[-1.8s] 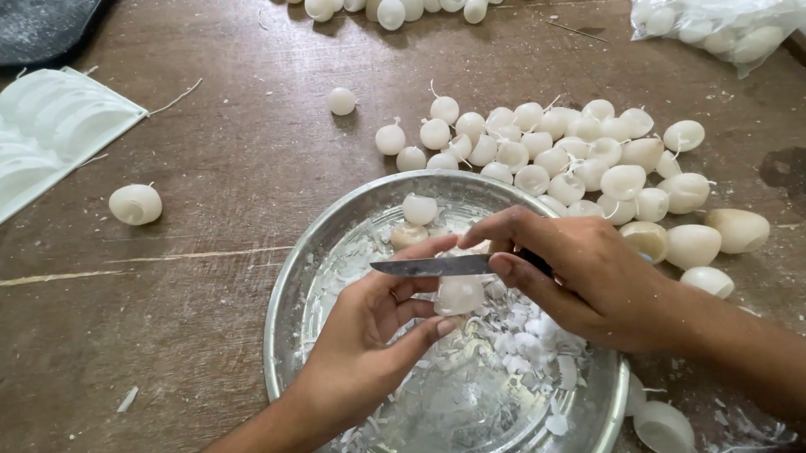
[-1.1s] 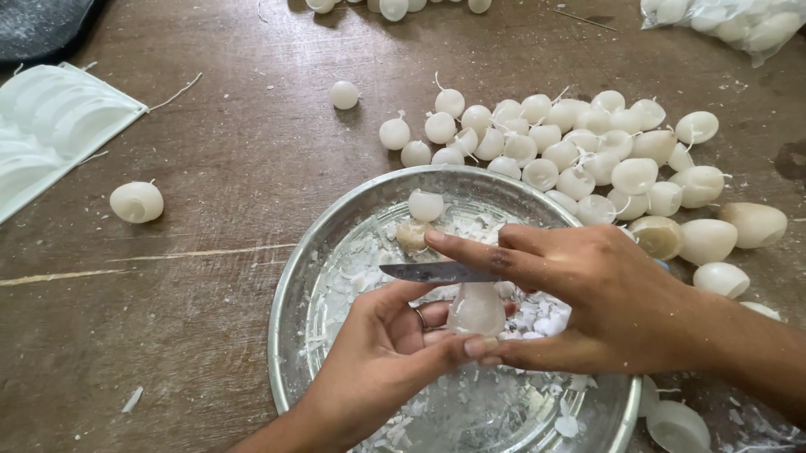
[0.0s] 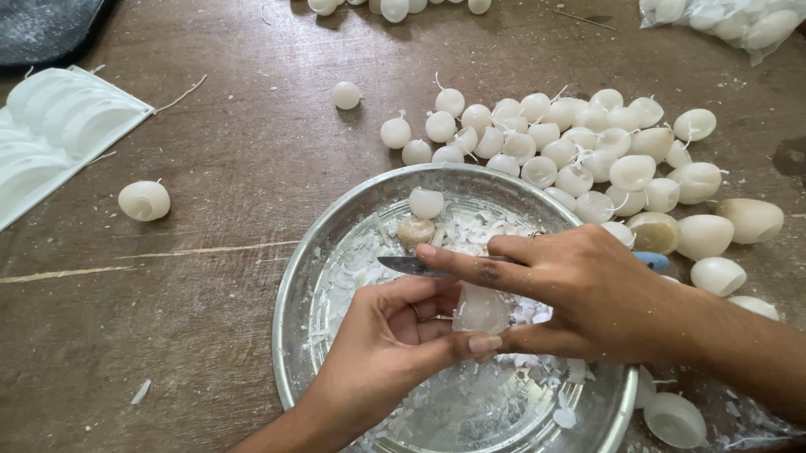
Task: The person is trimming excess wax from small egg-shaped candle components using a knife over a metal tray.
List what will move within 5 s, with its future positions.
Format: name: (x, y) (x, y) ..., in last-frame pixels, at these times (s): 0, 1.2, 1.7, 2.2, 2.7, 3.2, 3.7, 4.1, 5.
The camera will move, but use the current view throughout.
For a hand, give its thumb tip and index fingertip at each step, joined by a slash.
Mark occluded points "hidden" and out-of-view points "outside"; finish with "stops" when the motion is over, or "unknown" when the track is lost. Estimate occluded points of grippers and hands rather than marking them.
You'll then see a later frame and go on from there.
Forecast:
knife with blue handle: (514, 263) (507, 278) (505, 280) (503, 262) (504, 278) (507, 261) (504, 282) (503, 294) (501, 288)
white egg-shaped wax candle: (481, 311) (477, 311) (471, 305) (470, 298) (469, 307) (467, 303) (464, 309) (464, 309) (458, 313)
left hand: (483, 341)/(483, 308) (477, 334)/(484, 290) (474, 328)/(474, 271) (470, 329)/(469, 290) (480, 336)/(471, 280) (478, 337)/(471, 294) (477, 333)/(472, 279) (479, 339)/(468, 279) (469, 332)/(463, 289)
right hand: (479, 361)/(421, 253) (486, 347)/(434, 283) (483, 339)/(433, 291) (474, 336)/(427, 259) (481, 337)/(428, 280) (475, 345)/(416, 255) (473, 335)/(431, 293) (479, 345)/(427, 291) (478, 326)/(428, 296)

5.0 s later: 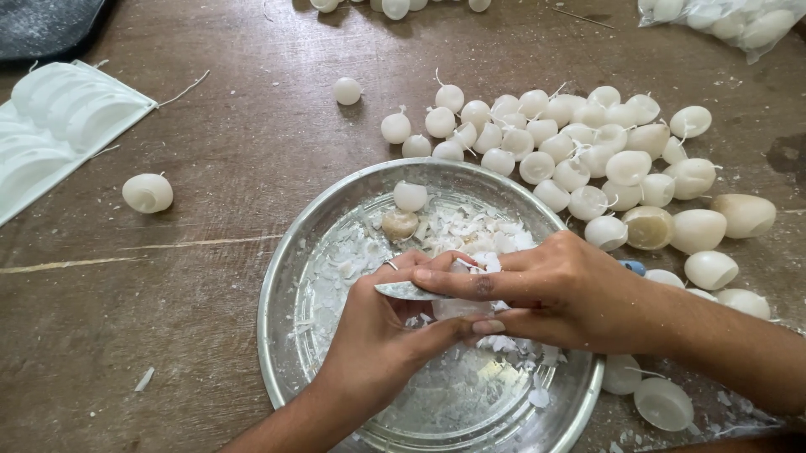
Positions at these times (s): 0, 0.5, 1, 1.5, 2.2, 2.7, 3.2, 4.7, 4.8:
knife with blue handle: (504, 281) (507, 259) (507, 262) (503, 270) (502, 275) (501, 284) (502, 266) (525, 222) (517, 249)
white egg-shaped wax candle: (461, 305) (463, 296) (463, 295) (463, 299) (460, 297) (462, 296) (467, 292) (449, 285) (447, 285)
left hand: (472, 324)/(467, 281) (481, 327)/(474, 295) (474, 318)/(473, 296) (478, 317)/(466, 265) (473, 314)/(458, 265) (471, 319)/(468, 263) (473, 317)/(465, 265) stops
right hand: (480, 318)/(432, 288) (474, 338)/(420, 245) (469, 335)/(425, 264) (473, 331)/(432, 283) (479, 329)/(432, 283) (480, 337)/(431, 301) (478, 322)/(431, 268) (496, 238)/(459, 208) (493, 266)/(455, 233)

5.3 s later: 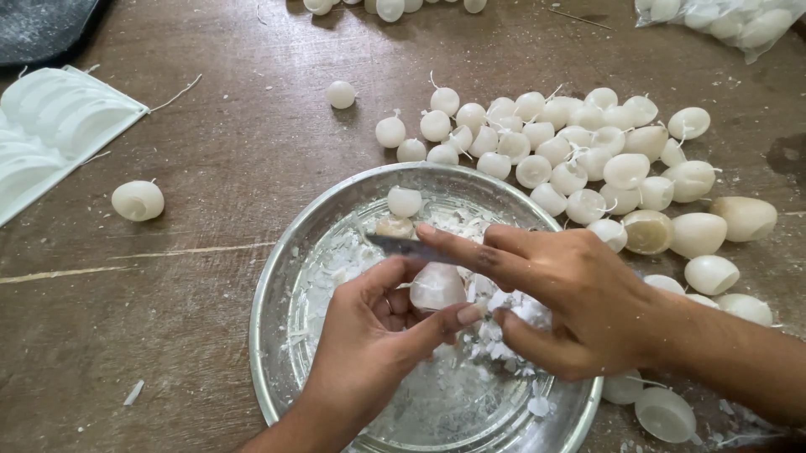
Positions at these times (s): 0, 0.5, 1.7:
knife with blue handle: (501, 258) (503, 264) (498, 285)
white egg-shaped wax candle: (437, 288) (460, 298) (466, 304)
left hand: (470, 315)/(457, 278) (470, 315)/(475, 296) (470, 321)/(457, 270)
right hand: (493, 313)/(432, 231) (460, 341)/(424, 252) (477, 340)/(429, 289)

